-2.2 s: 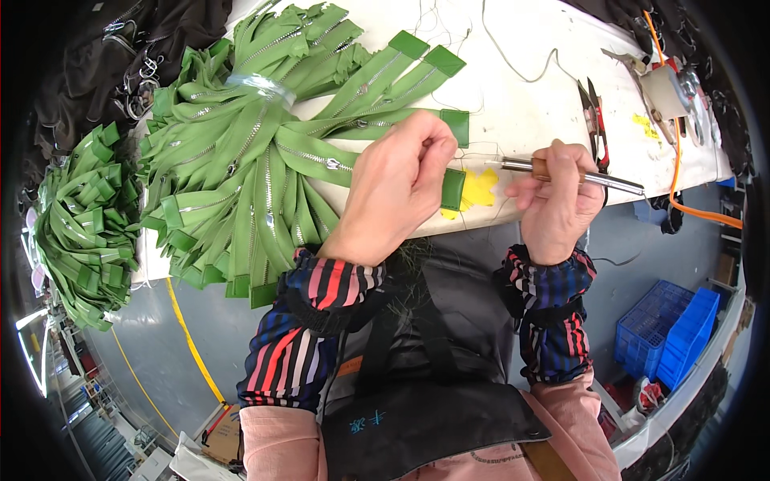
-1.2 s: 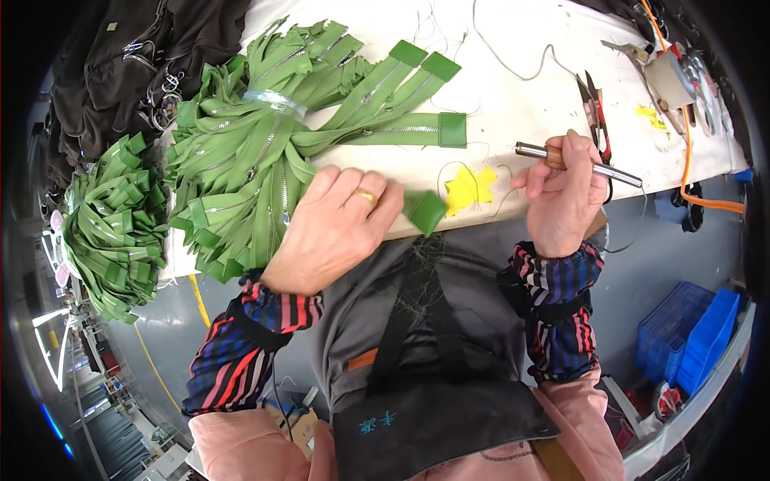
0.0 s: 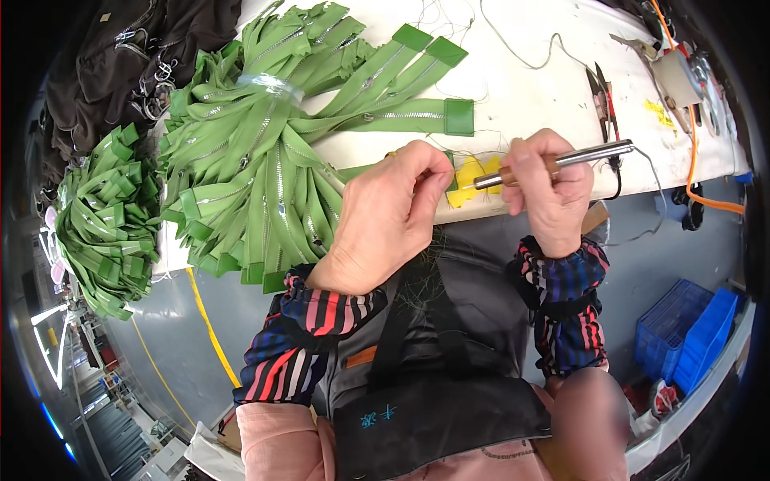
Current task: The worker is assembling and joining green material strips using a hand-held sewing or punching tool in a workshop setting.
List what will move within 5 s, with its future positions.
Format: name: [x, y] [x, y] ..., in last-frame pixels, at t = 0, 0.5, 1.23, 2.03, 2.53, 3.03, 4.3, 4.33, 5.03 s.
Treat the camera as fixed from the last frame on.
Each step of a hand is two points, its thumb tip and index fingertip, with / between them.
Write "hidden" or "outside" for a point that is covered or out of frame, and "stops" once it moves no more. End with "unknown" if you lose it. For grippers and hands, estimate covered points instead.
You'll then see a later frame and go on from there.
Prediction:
soldering iron with wooden grip: [551, 162] [539, 157] [537, 157] [581, 151] [553, 143] [540, 139] stops
green zipper with end tab: [354, 174] [347, 175] [344, 175] [338, 175] [340, 168] stops
left hand: [435, 178]/[433, 173] [437, 173]/[433, 169] [435, 173]/[433, 168] [447, 185]/[452, 165] [443, 135]/[441, 140] stops
right hand: [518, 143]/[517, 165] [491, 147]/[499, 167] [489, 147]/[498, 167] [575, 121]/[559, 135] [516, 117]/[513, 140] [497, 120]/[499, 144] stops

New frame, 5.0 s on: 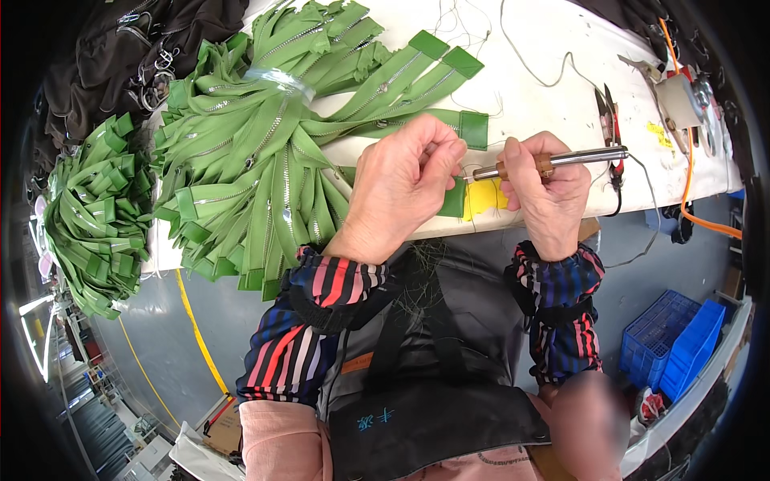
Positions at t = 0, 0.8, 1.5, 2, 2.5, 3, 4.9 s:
soldering iron with wooden grip: [549, 161] [602, 158] [568, 166] [564, 165] [561, 166] [579, 166] [570, 150]
green zipper with end tab: [348, 176] [367, 211] [385, 246] stops
green zipper with end tab: [383, 123] [378, 128] [360, 130] [364, 132] [361, 133] [361, 129] [365, 135]
left hand: [454, 147]/[449, 155] [478, 158]/[487, 140] [459, 157]/[457, 157] [468, 153]/[462, 154] [470, 154]/[463, 155] [457, 177]/[461, 178] [487, 125]/[478, 130]
right hand: [509, 142]/[511, 162] [602, 130]/[581, 137] [531, 139]/[530, 164] [527, 140]/[528, 163] [524, 141]/[525, 163] [561, 135]/[549, 154] [534, 123]/[534, 143]

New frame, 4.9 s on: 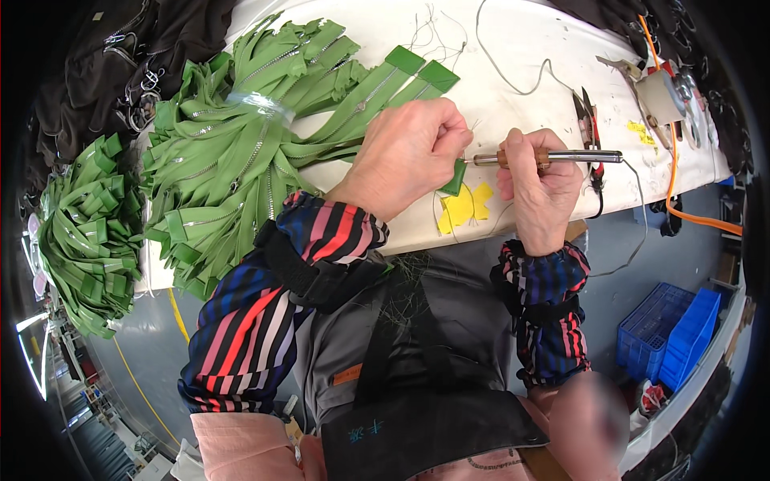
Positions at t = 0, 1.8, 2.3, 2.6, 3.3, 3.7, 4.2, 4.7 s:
soldering iron with wooden grip: [546, 156] [568, 166] [576, 168] [577, 167] [578, 165] [572, 156] [570, 159] [544, 153]
green zipper with end tab: [344, 153] [374, 158] [423, 166] [413, 140] [345, 165] [334, 167] stops
left hand: [463, 137]/[455, 142] [409, 220]/[445, 183] [410, 173]/[427, 141] [397, 157]/[397, 141] [439, 189]/[445, 163] [444, 163]/[440, 157] [448, 155]/[442, 153] [450, 152]/[442, 156]
right hand: [509, 132]/[510, 152] [554, 136]/[539, 140] [567, 138]/[544, 141] [574, 140]/[548, 143] [574, 137]/[550, 140] [563, 128]/[541, 132] [558, 128]/[540, 140] [505, 132]/[504, 151]

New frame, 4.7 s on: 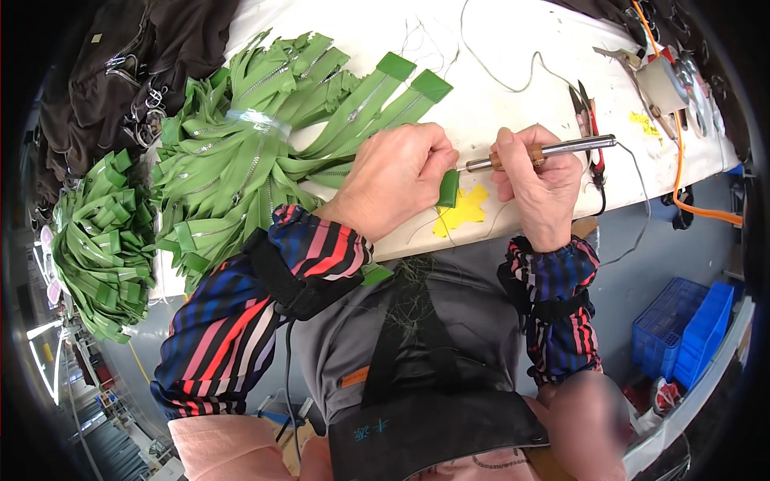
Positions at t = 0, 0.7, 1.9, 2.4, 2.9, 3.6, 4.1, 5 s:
soldering iron with wooden grip: [540, 152] [536, 150] [540, 174] [534, 172] [534, 174] [561, 169] [571, 169] [581, 169]
green zipper with end tab: [337, 176] [337, 175] [353, 173] [353, 174] [352, 175] [419, 183] hidden hidden
green zipper with end tab: [383, 123] [383, 123] [383, 123] [383, 123] [383, 123] [383, 123] [383, 123] [368, 185]
left hand: [447, 155]/[439, 160] [445, 155]/[438, 160] [435, 196]/[437, 191] unknown
right hand: [499, 132]/[500, 152] [495, 134]/[496, 152] [500, 157]/[502, 179] [491, 161]/[497, 184] [489, 162]/[496, 184] [544, 143]/[529, 161] [560, 140]/[544, 154] [577, 145]/[556, 149]

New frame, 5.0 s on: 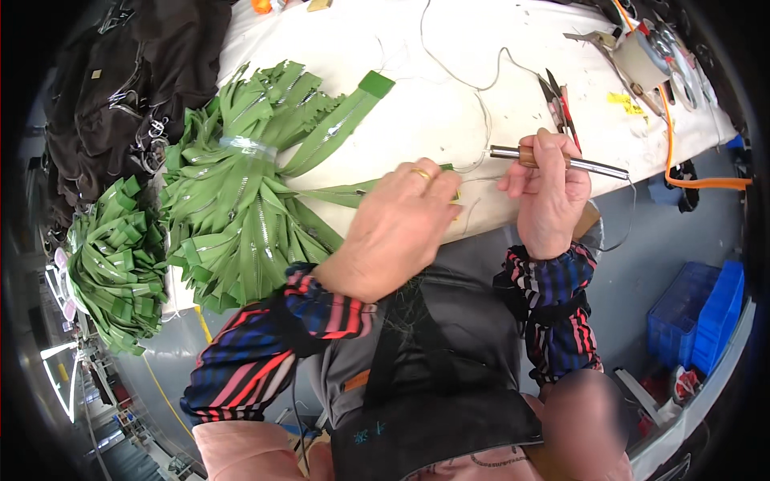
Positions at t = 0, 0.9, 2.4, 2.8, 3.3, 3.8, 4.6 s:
soldering iron with wooden grip: [558, 160] [556, 173] [558, 172] [568, 161] [539, 150] stops
left hand: [450, 208]/[459, 188] [449, 182]/[444, 185] [445, 202]/[447, 198] [468, 164]/[462, 161] unknown
right hand: [551, 137]/[532, 143] [528, 150]/[524, 170] [523, 148]/[520, 166] [563, 134]/[542, 144] [501, 131]/[502, 151] stops

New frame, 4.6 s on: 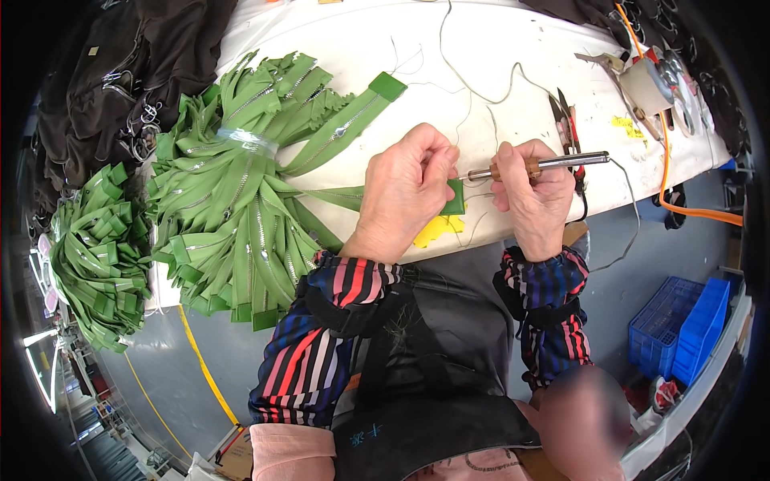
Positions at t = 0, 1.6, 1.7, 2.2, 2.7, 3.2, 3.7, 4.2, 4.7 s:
soldering iron with wooden grip: [537, 165] [571, 163] [570, 164] [574, 167] [560, 172] [557, 163] [537, 156] [533, 155] [530, 155]
green zipper with end tab: [351, 197] [372, 197] [305, 193] [359, 192] [331, 191] stops
left hand: [452, 151]/[451, 163] [356, 189]/[354, 179] [397, 192]/[398, 172] [465, 208]/[465, 190] [438, 167]/[439, 165] [439, 176]/[438, 165] [439, 166]/[434, 167] stops
right hand: [502, 145]/[502, 165] [568, 139]/[550, 144] [568, 141]/[549, 146] [573, 142]/[553, 148] [554, 146]/[536, 160] [543, 137]/[525, 152] [505, 135]/[500, 154] [492, 138]/[492, 156] [490, 139]/[491, 156]

